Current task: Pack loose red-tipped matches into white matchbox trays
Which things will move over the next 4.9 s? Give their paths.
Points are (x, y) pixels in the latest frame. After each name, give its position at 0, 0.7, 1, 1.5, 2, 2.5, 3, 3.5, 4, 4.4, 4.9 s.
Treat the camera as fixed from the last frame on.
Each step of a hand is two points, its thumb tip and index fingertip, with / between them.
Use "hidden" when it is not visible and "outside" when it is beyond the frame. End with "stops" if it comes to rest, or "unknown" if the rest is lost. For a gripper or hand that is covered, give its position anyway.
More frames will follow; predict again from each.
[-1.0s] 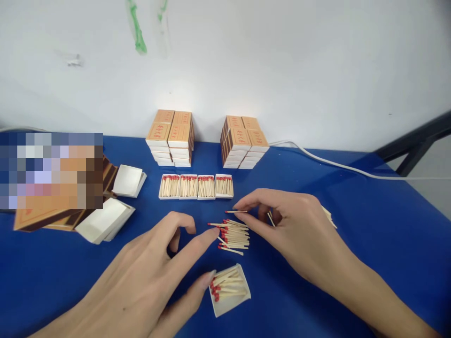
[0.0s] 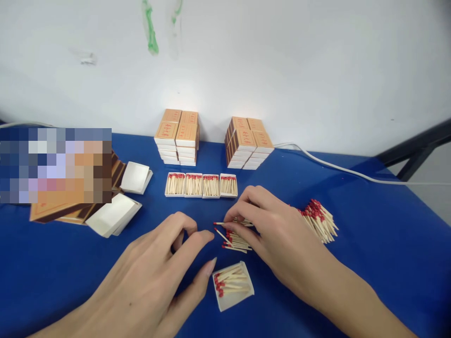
white matchbox tray with matches: (233, 285) (233, 285) (233, 285) (233, 285) (228, 288) (228, 281) (230, 276) (233, 287) (234, 294) (231, 272) (227, 259)
small bunch of red-tipped matches: (236, 240) (236, 240) (236, 240) (236, 240) (236, 240) (236, 240) (236, 240) (236, 240) (239, 234) (239, 232) (248, 222)
few red-tipped matches: (224, 223) (224, 220) (219, 231) (216, 236) (224, 280) hidden hidden hidden hidden hidden hidden
left hand: (203, 258)/(213, 243) (203, 260)/(212, 250) (203, 261)/(214, 247) (202, 261)/(203, 263) (212, 285)/(212, 281) (220, 277)/(221, 271) (215, 275)/(222, 265) (215, 285)/(220, 279) (213, 293)/(222, 277) (213, 274)/(219, 266) (211, 263)/(220, 247)
right hand: (228, 220)/(230, 227) (227, 215)/(229, 223) (223, 222)/(222, 233) (217, 232)/(225, 243) (228, 287)/(235, 288) (225, 281)/(238, 287) (238, 247)/(246, 260) (236, 250)/(242, 221) (238, 233)/(247, 241) (245, 234)/(245, 243) (252, 226)/(255, 235)

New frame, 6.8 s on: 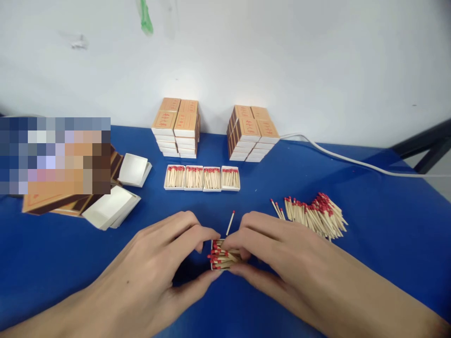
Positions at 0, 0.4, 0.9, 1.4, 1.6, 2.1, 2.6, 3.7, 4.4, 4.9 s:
white matchbox tray with matches: (225, 255) (228, 257) (229, 254) (229, 254) (229, 253) (228, 246) (242, 253) (241, 256) (226, 257) (228, 257)
left hand: (214, 259)/(219, 251) (217, 263)/(220, 249) (216, 255)/(223, 258) (219, 258)/(222, 259) (221, 262)/(222, 257) (216, 249)/(221, 239) (206, 251)/(231, 252) (219, 274)/(232, 234) (211, 264)/(221, 248) (218, 264)/(218, 255)
right hand: (230, 260)/(233, 269) (234, 255)/(228, 262) (244, 259)/(243, 257) (240, 252)/(238, 260) (240, 250)/(238, 260) (240, 226)/(241, 236) (237, 215)/(241, 222) (242, 264)/(250, 259) (214, 265)/(214, 271) (218, 262)/(219, 267)

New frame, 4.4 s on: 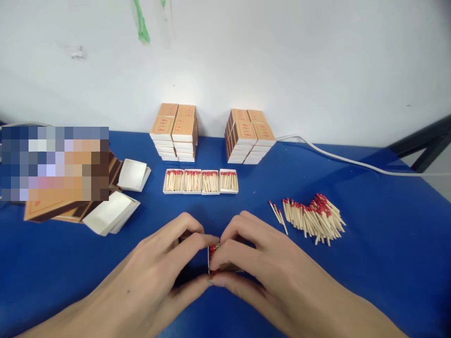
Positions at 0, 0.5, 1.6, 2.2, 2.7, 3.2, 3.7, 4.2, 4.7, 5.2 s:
white matchbox tray with matches: (224, 260) (226, 260) (226, 261) (226, 261) (224, 257) (225, 241) (227, 235) (228, 234) (230, 232) (231, 230)
left hand: (210, 267)/(220, 251) (216, 268)/(217, 258) (212, 272)/(222, 251) (214, 272)/(223, 251) (215, 265)/(221, 250) (201, 252)/(220, 219) (202, 254)/(210, 211) (201, 249)/(208, 217) (201, 248)/(208, 218) (201, 252)/(207, 218)
right hand: (212, 269)/(213, 274) (216, 265)/(217, 270) (230, 253)/(225, 262) (228, 253)/(222, 263) (226, 248)/(224, 258) (231, 240)/(221, 225) (227, 253)/(221, 225) (226, 250)/(227, 221) (229, 247)/(230, 224) (233, 247)/(232, 217)

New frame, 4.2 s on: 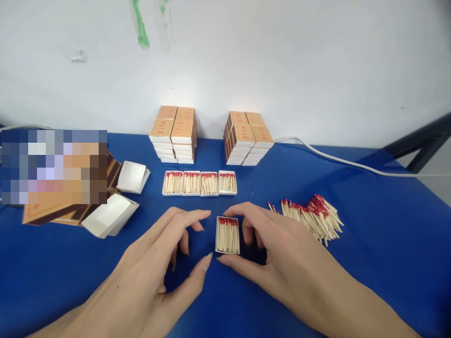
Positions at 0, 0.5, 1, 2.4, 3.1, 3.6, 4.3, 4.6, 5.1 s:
white matchbox tray with matches: (228, 236) (230, 234) (230, 232) (237, 231) (238, 227) (238, 225) (247, 214) (248, 212) (250, 208)
left hand: (201, 251)/(208, 219) (201, 250)/(208, 220) (200, 254)/(207, 220) (201, 253)/(210, 215) (203, 259)/(211, 218) (205, 258)/(211, 222) (206, 262)/(212, 225) (207, 261)/(217, 222) (207, 264)/(216, 229)
right hand: (226, 252)/(226, 223) (229, 249)/(230, 225) (233, 249)/(232, 219) (236, 244)/(232, 221) (240, 243)/(240, 220) (243, 244)/(242, 223) (246, 230)/(242, 203) (244, 226)/(242, 204) (249, 221)/(249, 199)

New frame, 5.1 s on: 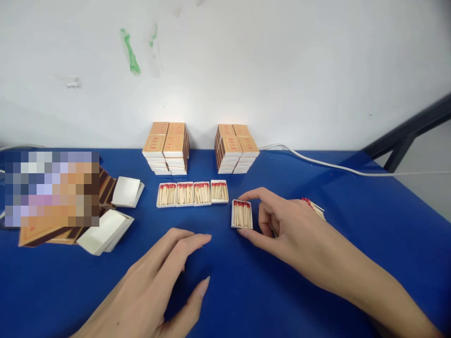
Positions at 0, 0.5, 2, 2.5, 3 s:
white matchbox tray with matches: (242, 215) (245, 201) (236, 191) stops
left hand: (202, 274)/(210, 239) (203, 275)/(209, 238) (195, 271)/(206, 251) unknown
right hand: (242, 228)/(240, 206) (245, 211)/(244, 194) (237, 202)/(232, 182) (248, 199)/(241, 188) (248, 197)/(242, 189)

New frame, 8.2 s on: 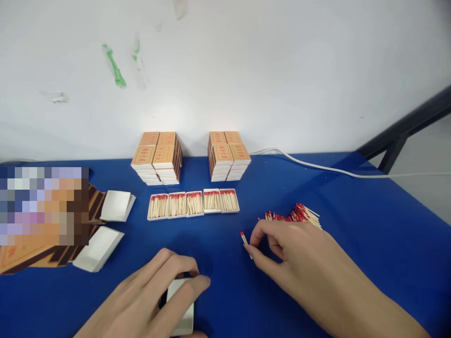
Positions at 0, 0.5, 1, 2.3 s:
single red-tipped match: hidden hidden (261, 227) (250, 244)
right hand: (251, 240)/(256, 253) (252, 239)/(259, 256) (266, 223)/(267, 228) (248, 234)/(256, 249)

